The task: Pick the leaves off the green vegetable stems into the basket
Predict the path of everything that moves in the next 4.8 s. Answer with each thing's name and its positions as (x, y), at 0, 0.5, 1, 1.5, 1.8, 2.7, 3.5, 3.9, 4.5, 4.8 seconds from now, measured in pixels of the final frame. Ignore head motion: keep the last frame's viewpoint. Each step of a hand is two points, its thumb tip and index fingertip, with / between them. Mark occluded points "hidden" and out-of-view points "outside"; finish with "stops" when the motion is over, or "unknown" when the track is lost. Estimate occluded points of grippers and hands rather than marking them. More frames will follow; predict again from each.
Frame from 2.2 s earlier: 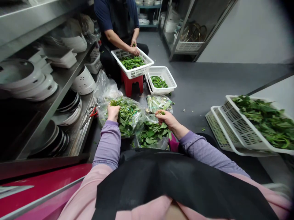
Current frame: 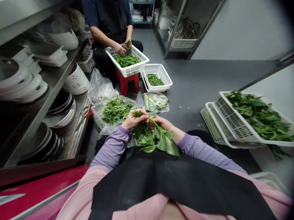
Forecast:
loose bunch of leafy stems: (142, 128) (143, 127) (142, 125) (122, 117) (136, 126) (142, 126) (142, 124) (140, 122) (138, 122) (146, 119)
handful of picked leaves: (164, 139) (166, 130) (165, 134) (163, 138) (160, 127) (157, 123) (159, 132) (161, 121) (160, 134) (162, 117)
left hand: (181, 116)/(180, 116) (181, 113)/(178, 115) (183, 116)/(181, 118) (156, 101)/(155, 101) (166, 101)/(172, 101) (173, 105)/(176, 104) (179, 108)/(179, 111) (173, 105)/(175, 108) (169, 103)/(171, 106) (179, 112)/(179, 112)

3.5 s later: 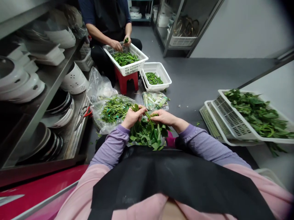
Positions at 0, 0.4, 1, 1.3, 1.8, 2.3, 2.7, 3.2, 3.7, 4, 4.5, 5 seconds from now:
loose bunch of leafy stems: (142, 123) (140, 121) (137, 121) (146, 118) (159, 110) (170, 104) (153, 125) (143, 128) (142, 127) (142, 127) (138, 121) (140, 124)
handful of picked leaves: (159, 131) (161, 120) (160, 133) (162, 117) (225, 94) hidden hidden hidden hidden hidden hidden hidden
handful of picked leaves: hidden hidden hidden hidden hidden hidden hidden hidden (165, 127) (163, 131) (151, 129) (154, 123)
left hand: (178, 107)/(179, 110) (173, 104)/(175, 107) (169, 102)/(171, 105) (179, 111)/(179, 111) unknown
right hand: (183, 118)/(181, 121) (195, 106)/(192, 108) (186, 118)/(186, 120) (198, 108)/(199, 110) outside (268, 105)/(264, 104) (185, 119)/(183, 121) (182, 117)/(182, 118) (187, 115)/(186, 117) (185, 118)/(185, 120) (182, 122)/(184, 123) (181, 114)/(178, 114)

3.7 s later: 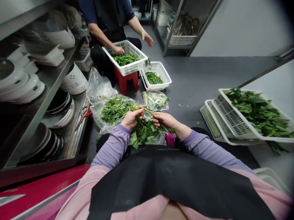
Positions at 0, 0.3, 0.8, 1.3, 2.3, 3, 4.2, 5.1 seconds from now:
loose bunch of leafy stems: (141, 127) (141, 128) (137, 121) (139, 125) (140, 125) (140, 123) (142, 127) (135, 119)
handful of picked leaves: (164, 127) (162, 131) (150, 129) (153, 123) (160, 122) (160, 123) (159, 129) (160, 121)
left hand: (175, 109)/(178, 106) (175, 108)/(178, 110) (165, 106)/(167, 107) (168, 104)/(172, 102) (171, 104)/(172, 107) (174, 108)/(173, 110) (176, 108)/(179, 109) (162, 100)/(164, 102)
right hand: (186, 115)/(184, 117) (184, 118)/(184, 120) (180, 122)/(182, 123) (180, 114)/(177, 114) (188, 106)/(188, 110) (191, 110)/(193, 113) (182, 115)/(183, 118) (189, 105)/(191, 108)

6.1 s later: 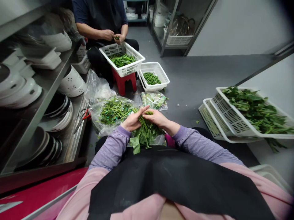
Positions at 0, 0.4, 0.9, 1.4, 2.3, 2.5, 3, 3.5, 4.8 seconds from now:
loose bunch of leafy stems: (142, 130) (143, 130) (144, 125) (142, 124) (139, 124) (120, 115) (135, 126) (141, 129) (143, 121)
handful of picked leaves: (154, 127) (155, 127) (160, 133) (160, 132) (159, 128) (163, 130) (159, 124) (155, 126) (157, 128)
left hand: (175, 107)/(182, 105) (172, 106)/(177, 106) (178, 108)/(180, 109) (176, 107)/(178, 110) (168, 104)/(170, 106) (145, 98)/(148, 101) (161, 101)/(168, 99) (177, 108)/(182, 109) (176, 109)/(177, 112)
right hand: (175, 115)/(175, 115) (179, 110)/(180, 111) (181, 113)/(181, 115) (181, 122)/(182, 125) (189, 117)/(191, 120) (192, 117)/(194, 120) (184, 115)/(185, 115) (178, 116)/(177, 117) (184, 115)/(185, 118)

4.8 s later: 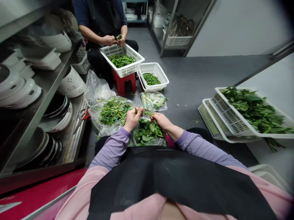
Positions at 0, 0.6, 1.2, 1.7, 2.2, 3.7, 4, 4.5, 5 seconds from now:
handful of picked leaves: (156, 128) (151, 135) (147, 130) (152, 133) (157, 136) (150, 138) (149, 132) (161, 127) hidden
left hand: (176, 109)/(176, 113) (167, 105)/(168, 109) (166, 100)/(175, 104) (173, 105)/(176, 110) (174, 108)/(176, 113) (180, 112)/(182, 114) (178, 110)/(179, 115) (166, 106)/(166, 104) unknown
right hand: (184, 115)/(185, 118) (179, 126)/(182, 128) (171, 121)/(173, 117) (179, 119)/(178, 118) (181, 119)/(178, 122) (180, 121)/(179, 120) (181, 117)/(180, 117) (197, 116)/(195, 118) unknown

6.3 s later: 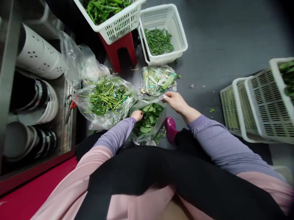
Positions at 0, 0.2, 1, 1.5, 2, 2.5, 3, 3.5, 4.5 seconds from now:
clear plastic bag of leafy greens: (149, 120) (149, 118) (157, 113) (152, 115) (142, 123) (142, 123) hidden hidden hidden
bunch of greens with teal band: hidden hidden hidden hidden (141, 127) (142, 131) (135, 153) (131, 145) (134, 139)
left hand: (174, 116)/(175, 115) (178, 123)/(178, 121) (184, 114)/(186, 112) (177, 119)/(178, 120) (174, 122)/(177, 117) (171, 118)/(172, 114) (175, 136)/(175, 129) (166, 129)/(165, 125) (169, 127)/(170, 126)
right hand: (195, 97)/(193, 98) (192, 104)/(191, 103) (203, 104)/(201, 105) (202, 105)/(202, 106) (184, 124)/(182, 115) (189, 127)/(191, 115) unknown

